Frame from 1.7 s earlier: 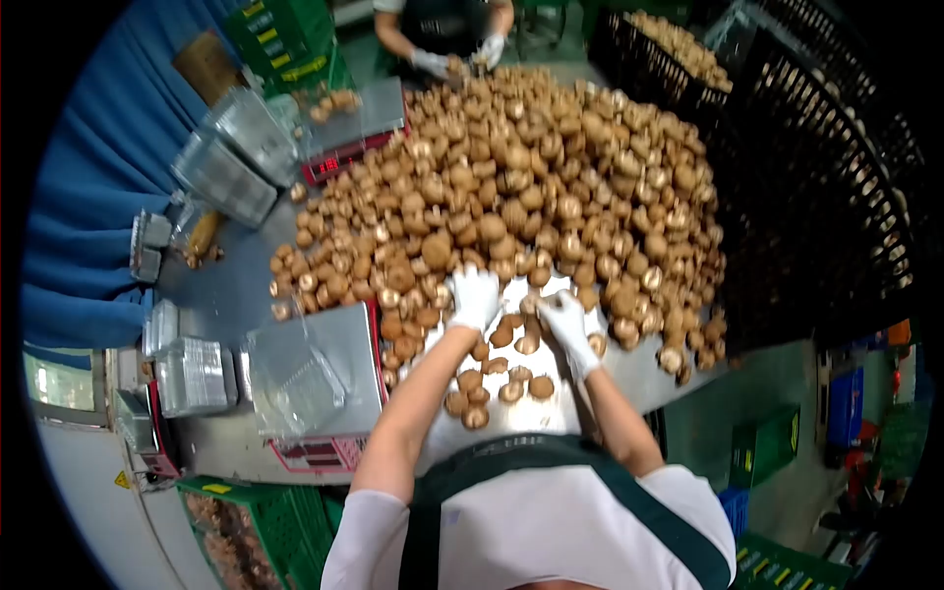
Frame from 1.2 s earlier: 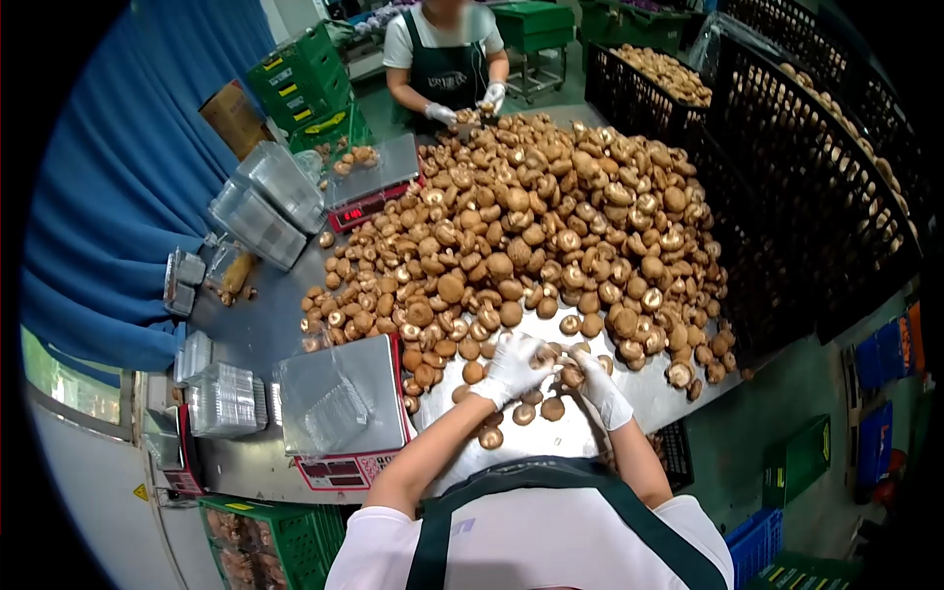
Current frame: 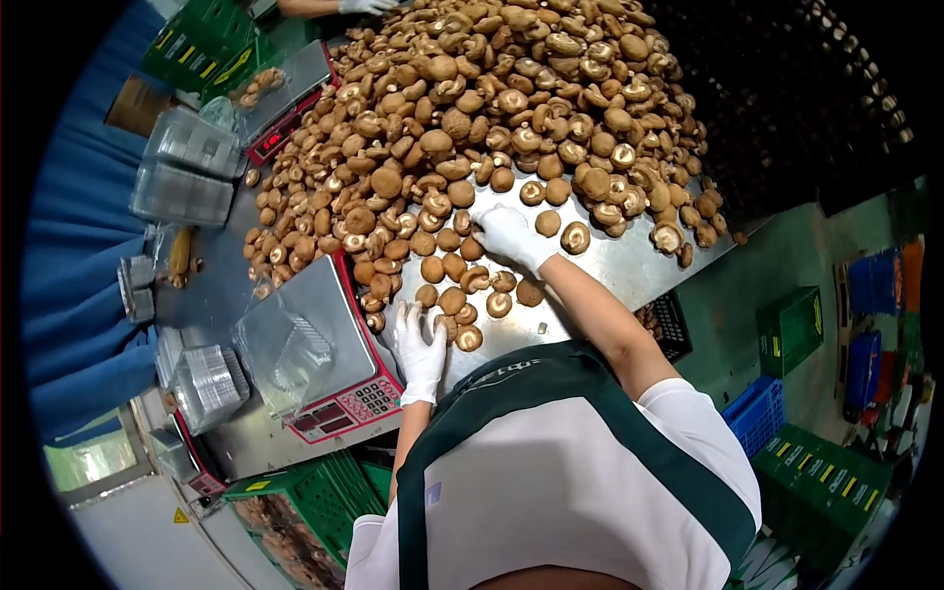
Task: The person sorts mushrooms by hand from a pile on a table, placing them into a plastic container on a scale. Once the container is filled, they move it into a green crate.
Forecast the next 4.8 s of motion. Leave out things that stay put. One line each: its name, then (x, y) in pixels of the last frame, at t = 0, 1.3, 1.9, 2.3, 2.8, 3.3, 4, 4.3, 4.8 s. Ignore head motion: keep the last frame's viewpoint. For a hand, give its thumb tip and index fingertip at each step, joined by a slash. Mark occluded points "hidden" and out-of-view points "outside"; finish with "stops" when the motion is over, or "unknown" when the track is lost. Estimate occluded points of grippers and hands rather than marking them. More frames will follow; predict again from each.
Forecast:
left hand: (440, 325)/(416, 303) (432, 277)/(411, 253) (457, 291)/(445, 268) (461, 345)/(412, 312) (491, 309)/(438, 261) (461, 310)/(425, 265) (476, 281)/(460, 266) (466, 280)/(459, 263) (473, 279)/(472, 263)
right hand: (480, 237)/(477, 220) (431, 208)/(433, 175) (550, 259)/(552, 240) (569, 286)/(585, 242) (525, 310)/(530, 248) (505, 290)/(504, 231) (489, 273)/(476, 247) (486, 270)/(479, 243) (495, 281)/(494, 253)

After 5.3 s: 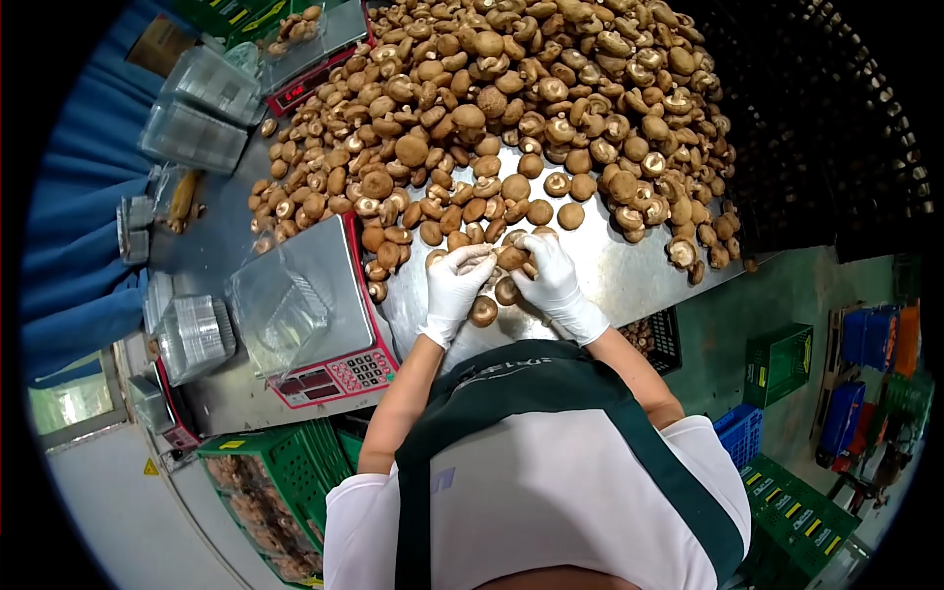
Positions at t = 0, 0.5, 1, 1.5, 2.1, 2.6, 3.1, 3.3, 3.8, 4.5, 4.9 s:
handful of brown mushrooms: hidden hidden hidden (485, 253) (479, 258) (482, 259) (490, 254) (488, 252) (467, 242) (266, 329) (269, 331)
left hand: (491, 260)/(490, 247) (476, 265)/(476, 253) (451, 342)/(420, 304) (481, 299)/(449, 236) (449, 292)/(437, 237) (467, 291)/(447, 235) (481, 289)/(477, 220) (485, 290)/(471, 223) (469, 283)/(446, 217) (272, 356)/(238, 313) (244, 337)/(231, 319)
right hand: (520, 262)/(521, 239) (515, 275)/(519, 249) (541, 291)/(553, 241) (510, 275)/(518, 218) (506, 273)/(510, 225) (505, 273)/(511, 225) (485, 281)/(508, 214) (486, 283)/(502, 218) (469, 278)/(478, 207) (282, 323)/(263, 283) (428, 289)/(431, 265)

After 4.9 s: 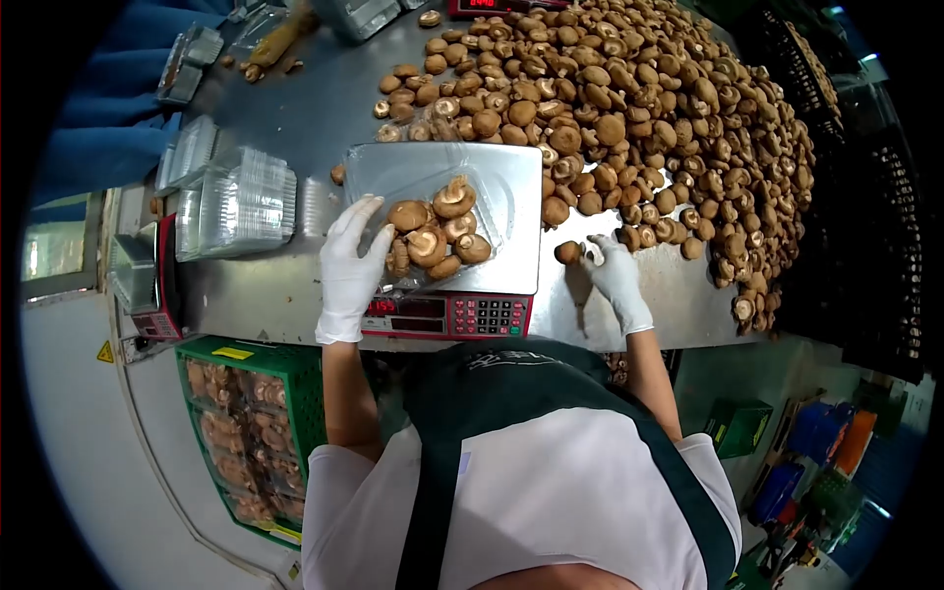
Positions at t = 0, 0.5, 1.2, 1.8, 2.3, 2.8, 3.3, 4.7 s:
clear plastic clamshell container: (435, 221) (435, 221) (435, 221) (435, 221) (435, 221) (430, 214) (439, 227) (334, 357)
handful of brown mushrooms: (435, 236) (445, 217) (439, 227) (438, 228) (438, 228) (438, 228) (442, 220) (356, 324)
large brown mushroom: hidden hidden hidden (526, 179) (452, 230) (452, 230) (463, 227) hidden
left hand: (387, 230)/(377, 200) (486, 238)/(469, 198) (484, 222)/(470, 207) (420, 214)/(421, 205) (330, 217)/(328, 206) (341, 154)/(339, 147) (389, 281)/(378, 266) (314, 438)/(307, 402)
right hand: (582, 260)/(590, 239) (610, 238)/(618, 222) (606, 147)/(612, 117) (519, 209)/(540, 147) (533, 215)/(540, 174) (573, 230)/(580, 201) (513, 248)/(515, 228) (384, 398)/(372, 380)

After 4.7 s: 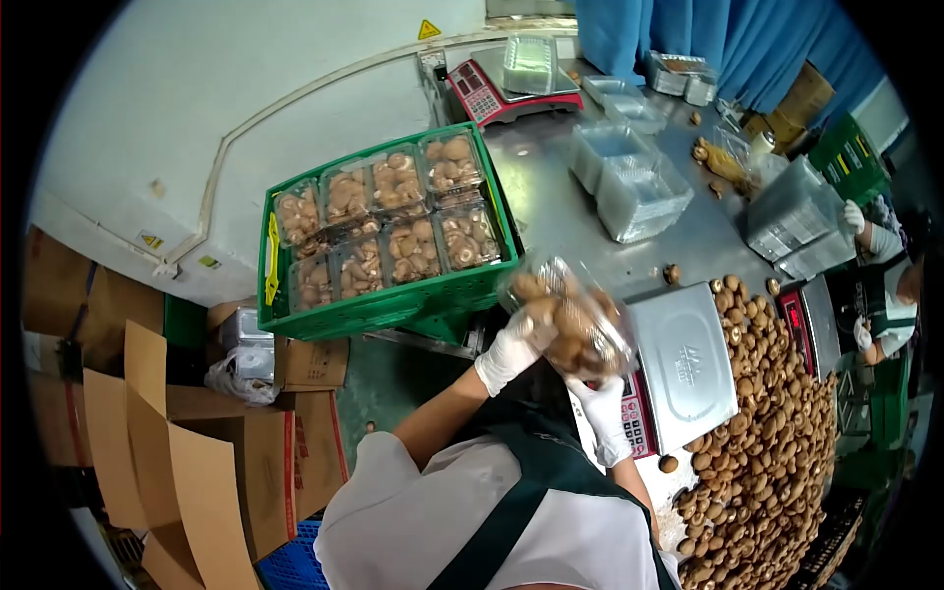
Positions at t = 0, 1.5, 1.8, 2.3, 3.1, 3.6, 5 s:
clear plastic clamshell container: hidden hidden (676, 112) (689, 353) stops
left hand: (520, 319)/(547, 305) (638, 168)/(628, 174) (688, 126)/(675, 115) (673, 395)/(677, 380) (689, 522)/(715, 508) (687, 515)/(717, 498) (688, 498)/(714, 485)
right hand: (564, 376)/(574, 361) (632, 468)/(631, 464) (639, 486)/(636, 481) (659, 522)/(657, 516) (707, 525)/(717, 525) (691, 540)/(707, 538) (672, 529)/(683, 529)

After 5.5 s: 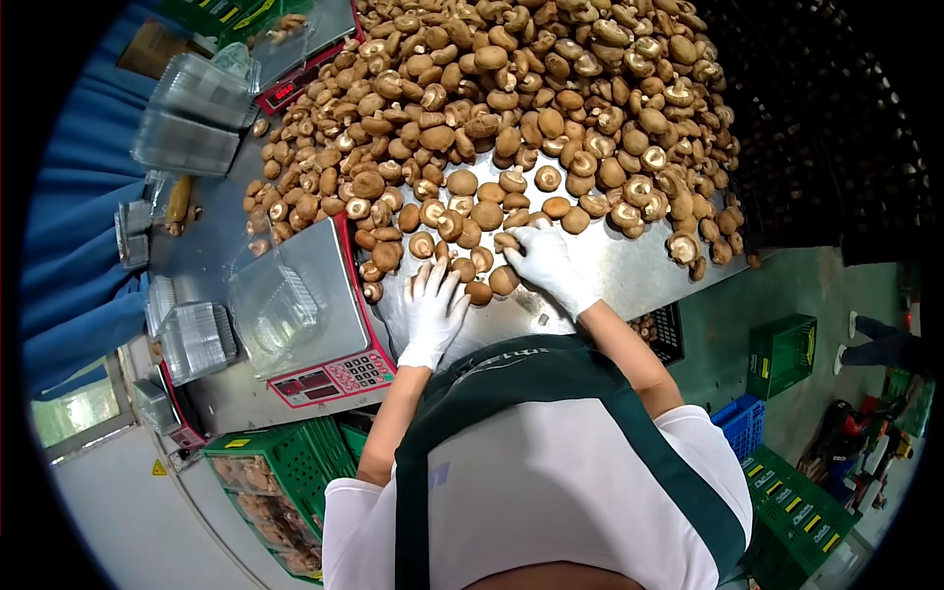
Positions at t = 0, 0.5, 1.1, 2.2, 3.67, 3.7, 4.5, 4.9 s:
handful of brown mushrooms: hidden hidden hidden (486, 228) (496, 216) (495, 219) (432, 247) (255, 317)
left hand: (466, 297)/(456, 273) (413, 287)/(404, 273) (440, 298)/(433, 272) (478, 267)/(475, 256) (487, 248)/(477, 194) (488, 247)/(478, 194) (435, 276)/(404, 223) (274, 337)/(238, 303)
right hand: (507, 251)/(508, 232) (668, 296)/(666, 298) (472, 276)/(472, 259) (505, 267)/(506, 252) (511, 253)/(517, 186) (511, 255)/(517, 188) (438, 294)/(435, 213) (269, 348)/(237, 296)

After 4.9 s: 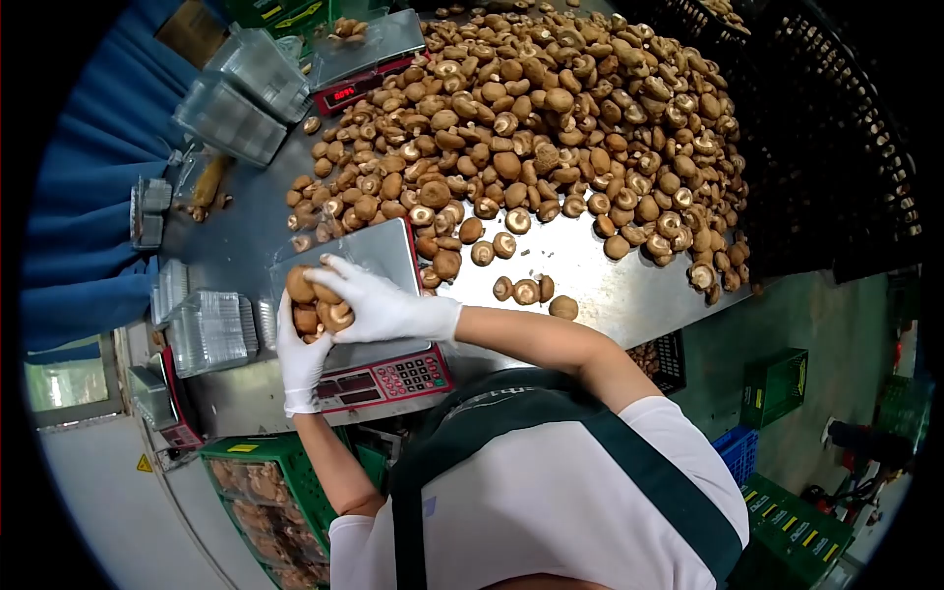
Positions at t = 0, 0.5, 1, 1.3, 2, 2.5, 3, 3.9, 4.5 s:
clear plastic clamshell container: (327, 307) (327, 307) (327, 307) (327, 307) (327, 307) (327, 307) (327, 307) (354, 305) (361, 310)
handful of brown mushrooms: (319, 302) (316, 316) (327, 319) (348, 317) (356, 312) stops
small brown mushroom: hidden (477, 250) (492, 239) (342, 289) (366, 271) (366, 271) (366, 271) (372, 266) (375, 260)
left hand: (335, 327)/(295, 287) (279, 315)/(263, 295) (318, 316)/(301, 297) (344, 315)/(324, 300) (304, 332)/(286, 319) (273, 382)/(257, 374) (287, 330)/(276, 318) (335, 359)/(304, 342) (345, 378)/(334, 371)
right hand: (337, 335)/(309, 275) (460, 264)/(469, 229) (470, 253)/(478, 234) (354, 298)/(347, 273) (502, 187)/(513, 160) (479, 214)/(478, 197) (393, 311)/(368, 292) (419, 295)/(421, 273) (416, 317)/(416, 307)

